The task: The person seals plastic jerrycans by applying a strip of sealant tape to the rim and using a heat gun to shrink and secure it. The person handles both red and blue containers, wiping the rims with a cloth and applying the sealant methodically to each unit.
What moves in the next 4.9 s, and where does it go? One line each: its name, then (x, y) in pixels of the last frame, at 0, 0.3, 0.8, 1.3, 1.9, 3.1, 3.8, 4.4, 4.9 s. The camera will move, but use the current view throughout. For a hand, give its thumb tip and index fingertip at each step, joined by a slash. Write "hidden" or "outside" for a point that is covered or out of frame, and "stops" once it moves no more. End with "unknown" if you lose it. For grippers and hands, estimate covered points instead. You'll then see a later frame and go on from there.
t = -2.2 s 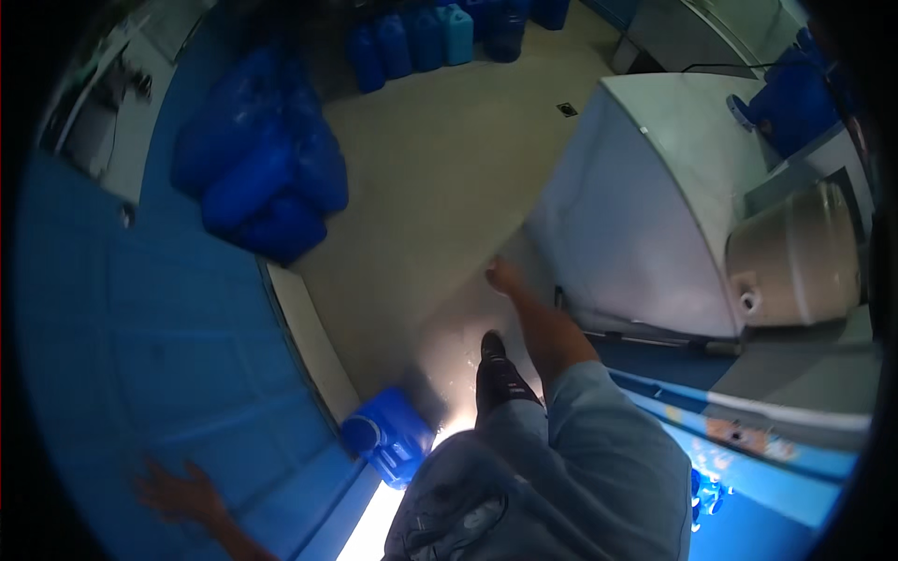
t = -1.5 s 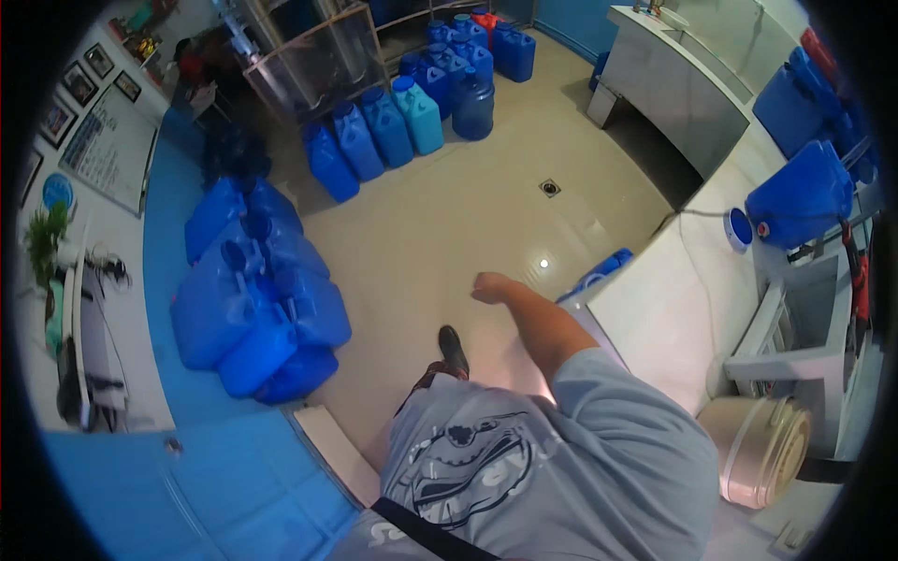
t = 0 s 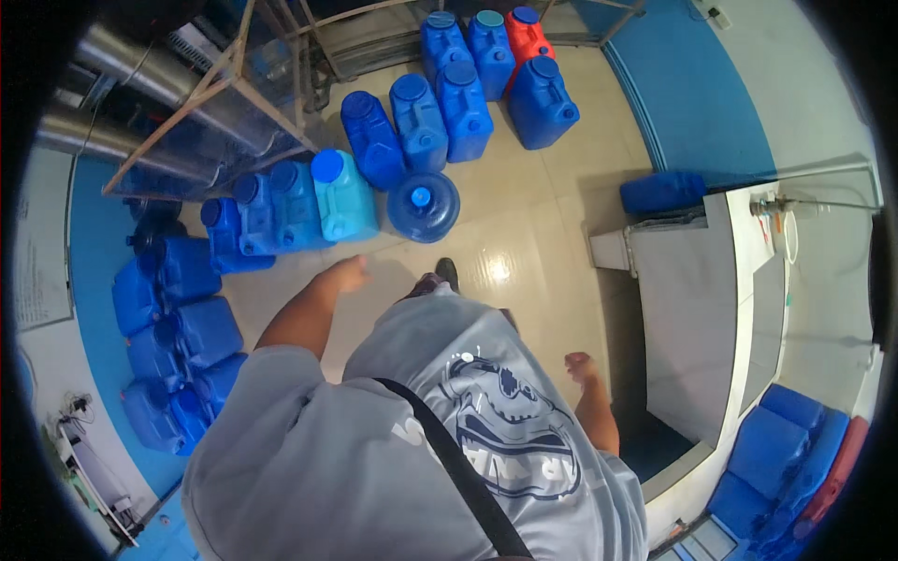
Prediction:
red plastic jerrycan: (529, 42) (529, 42) (529, 42) (527, 46) (577, 14) (720, 505) (695, 526) stops
large blue screw cap of the red jerrycan: (525, 15) (525, 15) (525, 15) (529, 17) outside (747, 537) (724, 557) stops
left hand: (369, 277)/(364, 265) (405, 185)/(400, 170) (356, 312)/(340, 318) (450, 300)/(428, 314) (404, 338)/(390, 337) (718, 490)/(729, 504) (715, 544)/(728, 543) (728, 537)/(739, 537) (684, 552)/(694, 557)
right hand: (567, 357)/(567, 360) (589, 271)/(592, 275) (567, 88)/(573, 87) (533, 45)/(544, 44) (608, 26)/(611, 32) (738, 520)/(726, 518) outside outside outside

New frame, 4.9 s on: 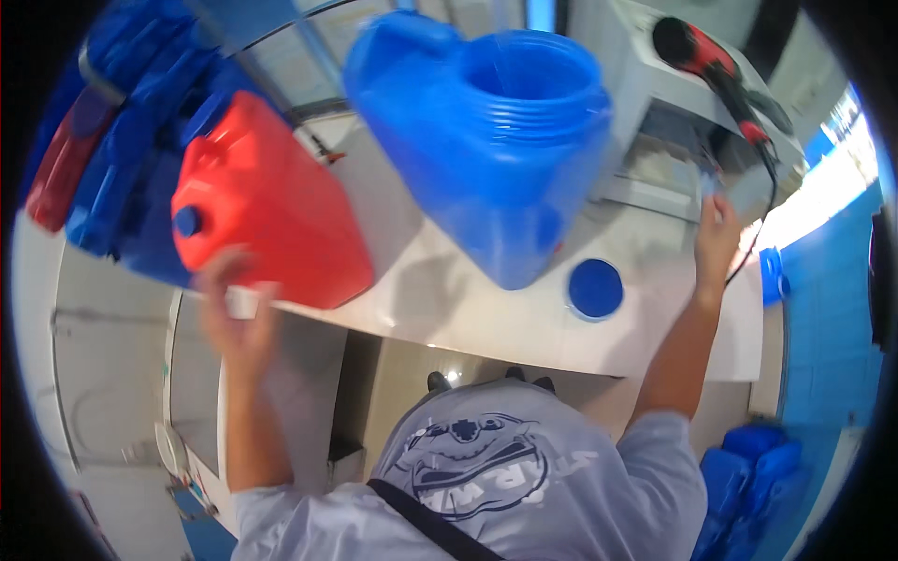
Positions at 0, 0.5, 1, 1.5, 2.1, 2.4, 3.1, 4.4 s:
red and black heat gun: (706, 66) (706, 66) (706, 66) (706, 66) (701, 49) (702, 51) (830, 462) (423, 278)
white and blue printed cap seal: (710, 185) (450, 310) (503, 306) (456, 291) (365, 351) (302, 313) (190, 222) (187, 223)
left hand: (276, 285)/(245, 250) (462, 309)/(467, 276) (493, 302)/(486, 285) (445, 284)/(453, 282) (362, 344)/(366, 336) (285, 318)/(287, 304) (176, 233)/(170, 215) (197, 254)/(160, 177)
right hand: (705, 196)/(707, 195) (470, 343)/(482, 293) (517, 330)/(519, 320) (462, 320)/(487, 298) (692, 66)/(725, 76) (697, 73)/(714, 78) (671, 537)/(772, 393) (401, 382)/(394, 325)

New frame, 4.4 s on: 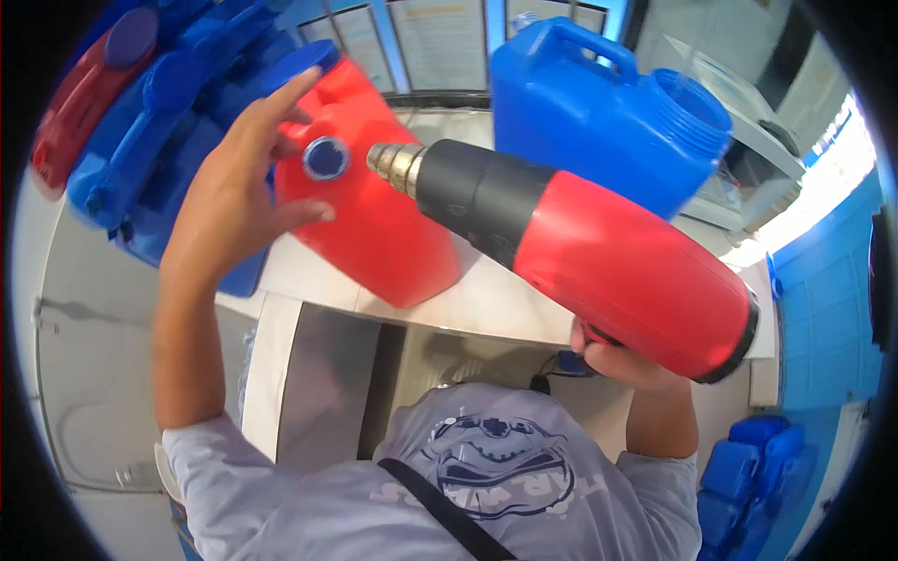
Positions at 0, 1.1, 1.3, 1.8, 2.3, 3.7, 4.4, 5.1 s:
red plastic jerrycan: (368, 196) (368, 196) (344, 188) (344, 206) (302, 191) (306, 152) (328, 149) (329, 160)
large blue screw cap of the red jerrycan: (302, 65) (302, 65) (318, 60) (313, 154) (447, 261) (480, 212) (396, 106) (462, 249)
red and black heat gun: (589, 255) (750, 102) (745, 104) (745, 104) (745, 104) (745, 104) (745, 104) hidden
white and blue printed cap seal: (326, 158) (326, 158) (255, 195) (264, 80) (277, 214) (232, 50) (270, 58) hidden
left hand: (325, 205)/(311, 80) (335, 97)/(294, 109) (291, 130)/(289, 124) (268, 97)/(283, 87) (396, 259)/(390, 235) (266, 82)/(276, 77) (365, 241)/(312, 214) (463, 504)/(440, 506)
right hand: (594, 349)/(602, 289) (768, 110)/(776, 80) (640, 255)/(643, 212) (375, 281)/(418, 195) (498, 226)/(470, 253) (482, 215)/(478, 202) (398, 126)/(403, 121) (424, 380)/(406, 368)

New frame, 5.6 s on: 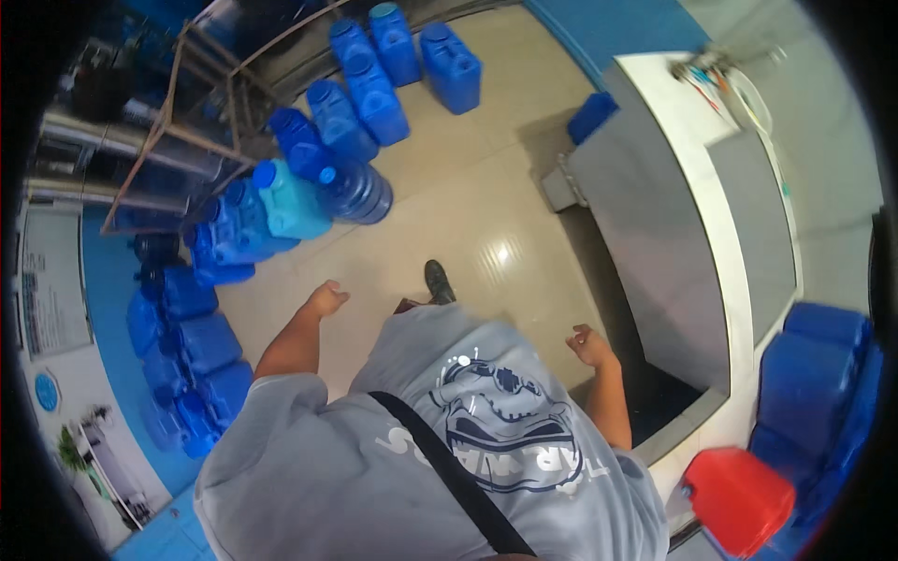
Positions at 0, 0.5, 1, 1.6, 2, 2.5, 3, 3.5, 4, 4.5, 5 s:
left hand: (348, 293)/(334, 284) (321, 268)/(313, 265) (324, 323)/(319, 327) (313, 235)/(305, 236) (325, 297)/(319, 302) (308, 232)/(302, 235) (319, 278)/(315, 284) (299, 243)/(295, 247) (298, 203)/(295, 205) (318, 284)/(313, 290) (312, 274)/(308, 279)
right hand: (566, 338)/(576, 327) (534, 222)/(540, 215) (505, 154)/(508, 152) (451, 91)/(457, 90) (492, 143)/(499, 141) (479, 124)/(487, 122) (487, 133)/(496, 132) (463, 113)/(470, 113) (443, 89)/(449, 88) (486, 133)/(494, 133) (381, 124)/(386, 124)

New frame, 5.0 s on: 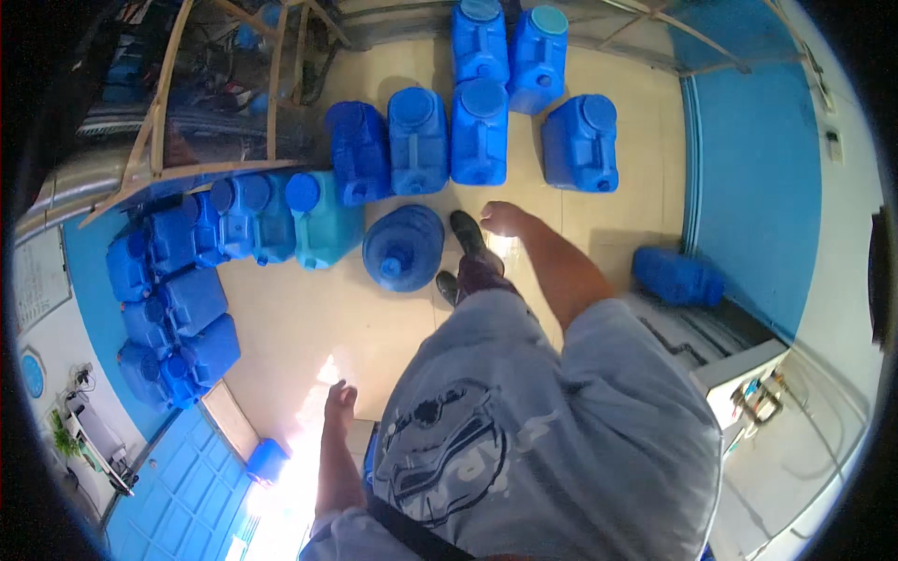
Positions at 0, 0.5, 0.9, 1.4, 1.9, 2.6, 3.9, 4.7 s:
blue plastic jerrycan: (418, 142) (418, 141) (405, 134) (476, 335) (464, 424) (481, 423) (482, 385) (499, 411)
left hand: (356, 389)/(346, 380) (339, 461)/(330, 457) (306, 434)/(300, 423) (288, 265)/(290, 247) (392, 347)/(391, 330) (340, 378)/(333, 366) (330, 429)/(322, 417) (327, 424)/(319, 415)
right hand: (480, 229)/(484, 221) (401, 164)/(423, 150) (406, 174)/(427, 156) (487, 422)/(501, 420) (491, 493)/(499, 495) (508, 456)/(520, 449) (491, 416)/(508, 396) (497, 434)/(513, 422)

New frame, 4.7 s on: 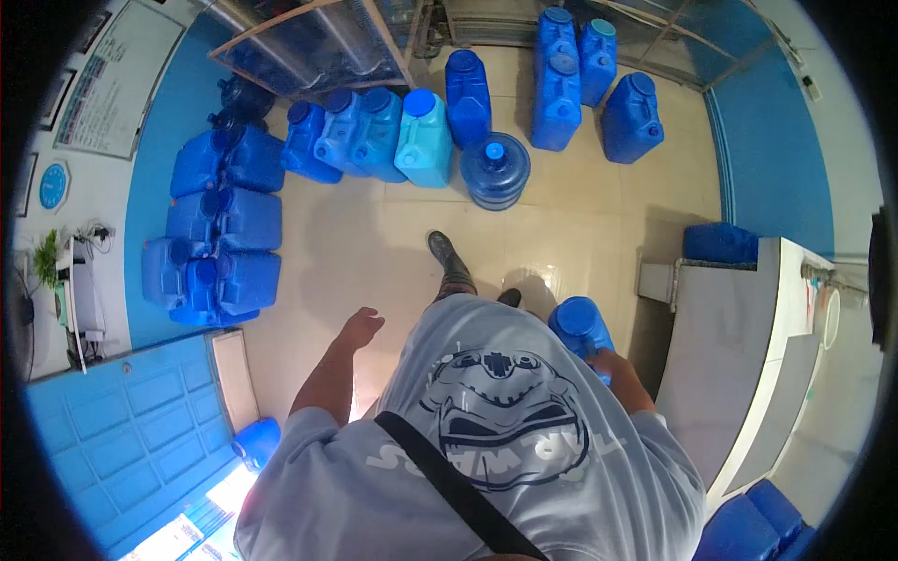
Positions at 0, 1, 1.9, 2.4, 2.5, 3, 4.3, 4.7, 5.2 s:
blue plastic jerrycan: (582, 337) (578, 335) (540, 390) (694, 539) (706, 554) (708, 558) outside stops
left hand: (383, 321)/(375, 314) (421, 198)/(419, 190) (518, 156)/(521, 151) (684, 486)/(705, 510) (682, 538)/outside outside outside outside outside
right hand: (582, 360)/(596, 356) (581, 352)/(595, 358) (567, 421)/(562, 430) (691, 554)/(686, 558) outside outside outside outside outside

